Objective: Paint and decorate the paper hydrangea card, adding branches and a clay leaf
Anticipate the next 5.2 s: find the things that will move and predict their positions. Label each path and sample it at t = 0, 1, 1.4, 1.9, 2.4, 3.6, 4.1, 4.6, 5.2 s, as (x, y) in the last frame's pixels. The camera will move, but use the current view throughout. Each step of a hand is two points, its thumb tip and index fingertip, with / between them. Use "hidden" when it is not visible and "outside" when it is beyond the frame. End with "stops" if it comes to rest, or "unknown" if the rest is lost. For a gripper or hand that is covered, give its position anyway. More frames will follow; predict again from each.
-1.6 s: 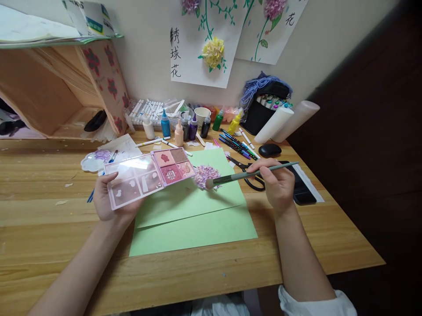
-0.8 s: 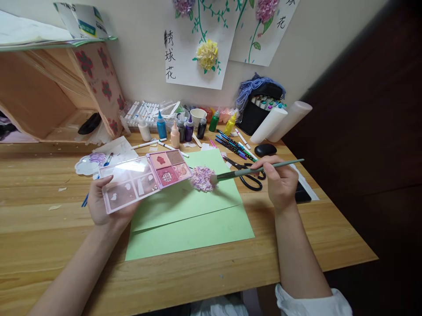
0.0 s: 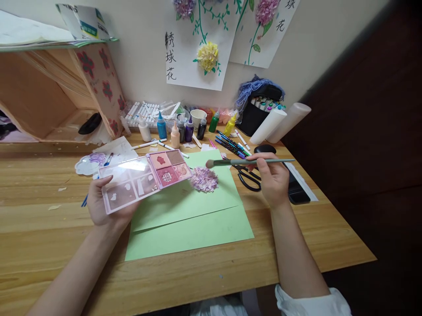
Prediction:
pink blush palette with clear lid: (149, 178) (152, 181) (153, 182) (154, 182) (150, 181) (151, 180) (155, 184) stops
green-handled makeup brush: (249, 162) (215, 180) (223, 177) (225, 178) (232, 165) (240, 157) (216, 171) (212, 171) (227, 165)
left hand: (114, 176)/(122, 163) (120, 179)/(140, 160) (121, 180)/(142, 161) (123, 180)/(143, 161) (116, 176)/(130, 161) (118, 177)/(133, 161) (124, 180)/(146, 161) stops
right hand: (255, 160)/(244, 161) (229, 181)/(219, 179) (235, 177)/(224, 175) (238, 174)/(227, 175) (241, 164)/(231, 164) (254, 153)/(243, 153) (228, 172)/(218, 167) (228, 174)/(217, 168) (245, 162)/(234, 163)

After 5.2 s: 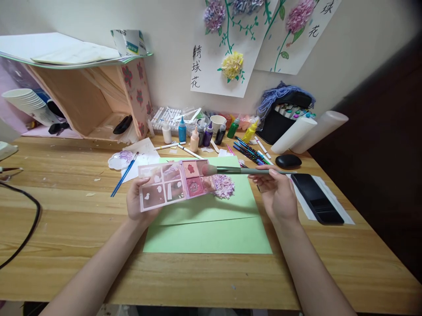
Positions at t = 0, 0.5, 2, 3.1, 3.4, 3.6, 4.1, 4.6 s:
pink blush palette with clear lid: (178, 183) (177, 183) (164, 173) (179, 182) (180, 183) (183, 186) (186, 187) (187, 188)
green-handled makeup brush: (248, 171) (254, 180) (255, 169) (256, 166) (257, 162) (240, 173) (245, 173) (243, 175)
left hand: (151, 176)/(169, 161) (149, 177)/(167, 161) (134, 170)/(142, 157) (152, 176)/(165, 162) (152, 176)/(166, 162) (155, 178)/(172, 163) (159, 180)/(178, 166) (161, 180)/(179, 167)
right hand: (267, 170)/(256, 170) (271, 175)/(261, 176) (272, 162)/(260, 165) (273, 159)/(262, 165) (282, 159)/(268, 162) (265, 171)/(252, 170) (264, 174)/(251, 173) (259, 176)/(247, 175)

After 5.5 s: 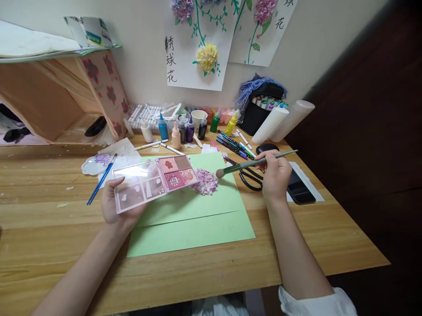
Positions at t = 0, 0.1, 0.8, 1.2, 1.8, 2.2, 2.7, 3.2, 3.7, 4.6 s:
pink blush palette with clear lid: (158, 182) (158, 182) (160, 182) (158, 181) (157, 180) (151, 177) (150, 177) (151, 177) (150, 176) (141, 172)
green-handled makeup brush: (255, 162) (253, 164) (237, 163) (261, 165) (256, 162) (243, 168) (238, 175) (235, 175) (232, 171) (223, 170)
left hand: (125, 177)/(135, 163) (125, 178)/(135, 163) (127, 178)/(140, 163) (126, 177)/(140, 162) (124, 176)/(138, 162) (116, 175)/(130, 160) (115, 176)/(131, 160) (116, 175)/(130, 160) (115, 175)/(129, 160) (102, 174)/(119, 158)
right hand: (265, 154)/(255, 161) (263, 153)/(253, 161) (253, 158)/(244, 162) (268, 157)/(258, 163) (270, 152)/(260, 160) (252, 162)/(242, 168) (250, 164)/(243, 171) (245, 168)/(237, 174) (243, 166)/(233, 170) (236, 166)/(227, 167)

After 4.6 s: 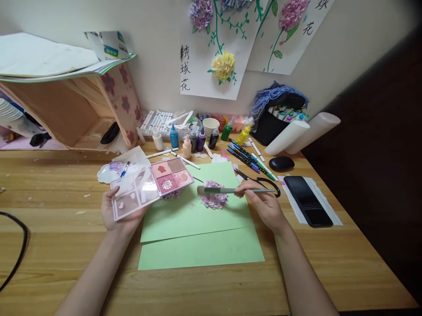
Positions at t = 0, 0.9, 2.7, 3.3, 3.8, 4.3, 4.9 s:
pink blush palette with clear lid: (153, 184) (150, 184) (41, 239) (13, 247) (62, 189) (67, 187) (61, 183)
green-handled makeup brush: (236, 190) (255, 171) (98, 225) (74, 211) (119, 199) (86, 187) (82, 188)
right hand: (251, 189)/(241, 188) (274, 175)/(267, 174) (36, 274)/(58, 258) (11, 269)/(37, 258) (99, 230)/(96, 227) (79, 219)/(76, 223) (61, 224)/(67, 212)

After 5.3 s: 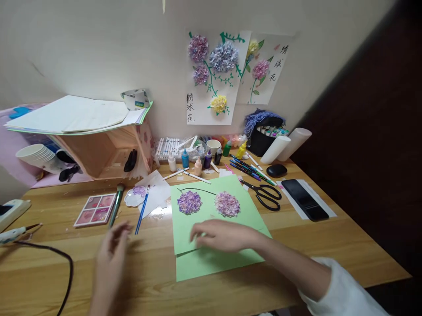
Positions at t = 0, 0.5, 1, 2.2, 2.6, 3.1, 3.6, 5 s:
green card with paper hydrangeas: (212, 209) (212, 209) (209, 212) (209, 217) (206, 219) (211, 216) stops
left hand: (127, 229)/(126, 222) (186, 225)/(178, 219) (183, 230)/(175, 226) (180, 236)/(172, 234) (174, 241)/(168, 237) (158, 206)/(161, 203) (160, 208)/(164, 207) (156, 214)/(159, 217)
right hand: (197, 238)/(191, 244) (256, 203)/(253, 204) (287, 180)/(299, 194) (237, 175)/(234, 174) (228, 172)/(226, 171) (176, 179)/(171, 182) (153, 189)/(155, 186) (186, 175)/(187, 179)

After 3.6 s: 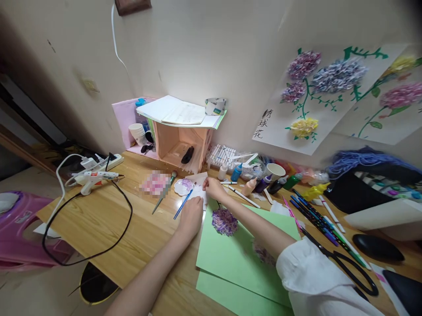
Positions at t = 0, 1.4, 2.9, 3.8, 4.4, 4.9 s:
green card with paper hydrangeas: (247, 244) (247, 244) (257, 189) (277, 211) (257, 226) (245, 229)
left hand: (200, 206)/(203, 207) (198, 209)/(198, 214) (216, 183)/(206, 186) (239, 197)/(235, 184) unknown
right hand: (199, 186)/(200, 183) (247, 190)/(245, 194) (365, 234)/(336, 217) (353, 253)/(336, 240) (333, 260)/(315, 249) (317, 258)/(307, 261)

